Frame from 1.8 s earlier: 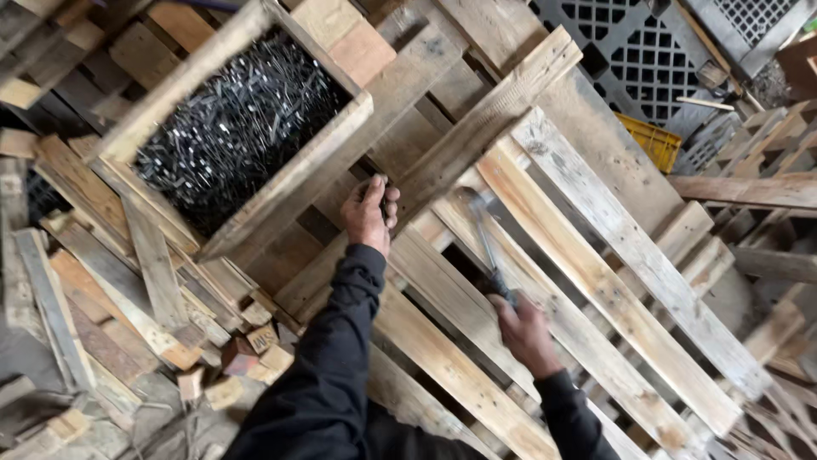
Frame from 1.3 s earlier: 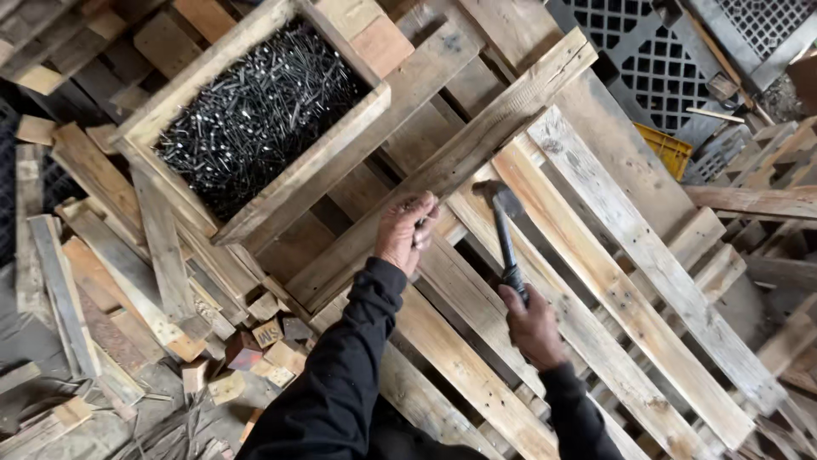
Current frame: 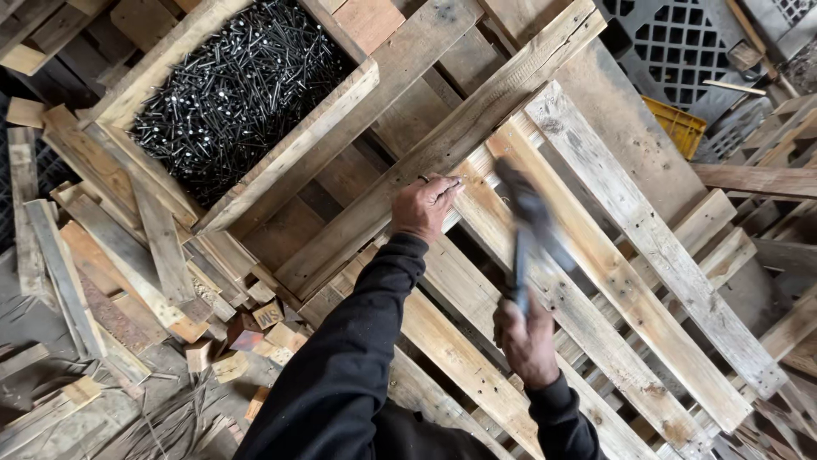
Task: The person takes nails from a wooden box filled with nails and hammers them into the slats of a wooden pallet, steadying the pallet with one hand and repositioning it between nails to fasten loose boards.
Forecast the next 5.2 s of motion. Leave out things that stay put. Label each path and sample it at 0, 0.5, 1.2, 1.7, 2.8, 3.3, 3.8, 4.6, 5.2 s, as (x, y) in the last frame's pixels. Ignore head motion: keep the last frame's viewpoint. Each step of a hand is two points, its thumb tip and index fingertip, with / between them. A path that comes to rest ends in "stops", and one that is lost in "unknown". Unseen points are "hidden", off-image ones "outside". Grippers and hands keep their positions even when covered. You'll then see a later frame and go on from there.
claw hammer with dark grip: (522, 256) (495, 241) (816, 324) (756, 306) (487, 326) (479, 294) (464, 321) (413, 333) (584, 375)
handful of nails: (443, 189) (401, 177) (390, 168) (383, 162) (400, 223) (406, 227) (369, 228) (344, 240) (376, 224)
left hand: (456, 184)/(456, 175) (410, 155)/(411, 153) (397, 148)/(397, 152) (387, 139)/(386, 133) (416, 210)/(411, 205) (419, 217)/(420, 211) (388, 226)/(380, 217) (370, 244)/(364, 237) (400, 222)/(391, 219)
right hand: (502, 294)/(494, 294) (495, 276)/(497, 291) (761, 356)/(673, 321) (676, 346)/(615, 311) (471, 360)/(470, 356) (464, 338)/(466, 340) (457, 368)/(452, 369) (411, 385)/(414, 389) (528, 387)/(524, 373)

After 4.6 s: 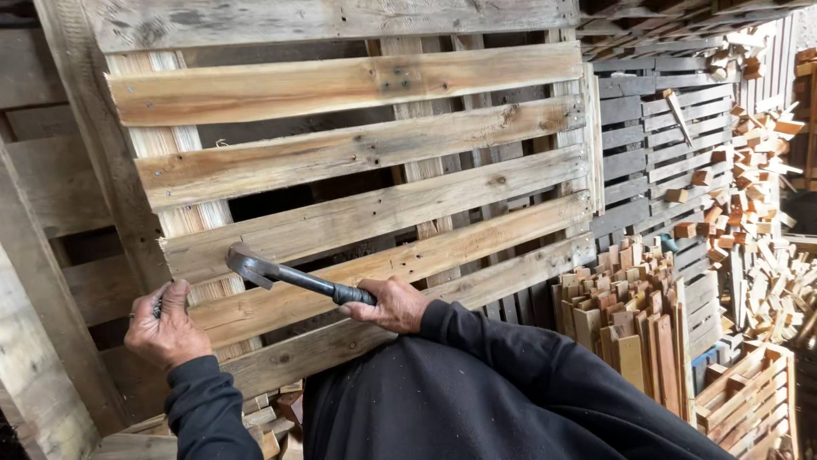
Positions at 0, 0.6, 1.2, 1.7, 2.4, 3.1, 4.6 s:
claw hammer with dark grip: (306, 281) (376, 174) (378, 92) (361, 98) (276, 215) (314, 208) (300, 138)
handful of nails: (160, 303) (160, 261) (154, 256) (143, 262) (148, 296) (160, 257) (108, 289)
left hand: (184, 276)/(171, 279) (167, 236)/(166, 240) (157, 228)/(163, 232) (135, 234)/(136, 242) (108, 283)/(119, 282) (156, 234)/(156, 233) (85, 273)/(82, 282)
right hand: (346, 312)/(362, 304) (355, 235)/(359, 222) (356, 187)/(305, 140) (348, 185)/(293, 159) (310, 242)/(332, 239) (351, 248)/(362, 240) (294, 221)/(308, 221)

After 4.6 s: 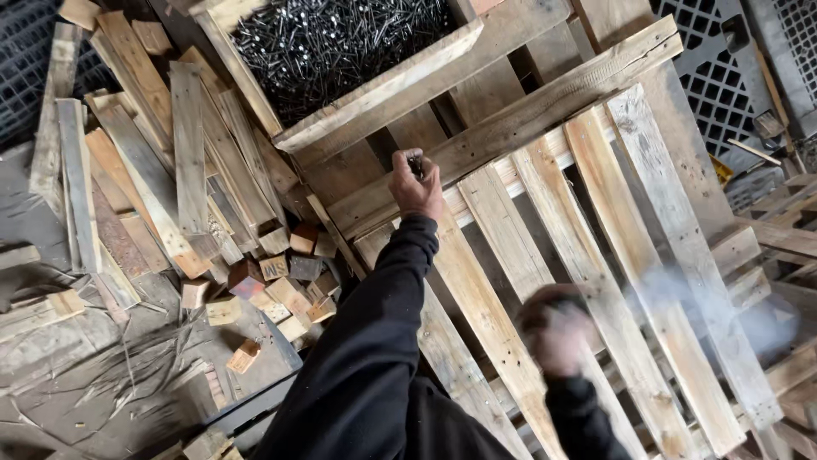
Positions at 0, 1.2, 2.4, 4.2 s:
claw hammer with dark grip: (651, 294) (549, 259) (478, 315) (732, 350)
handful of nails: (416, 165) (386, 223) (415, 213) (396, 210)
left hand: (427, 149)/(420, 149) (385, 199)/(387, 202) (431, 204)/(429, 195) (412, 203)/(411, 200)
right hand: (572, 302)/(558, 307) (532, 307)/(523, 318) (476, 359)/(474, 362) (644, 363)/(623, 327)

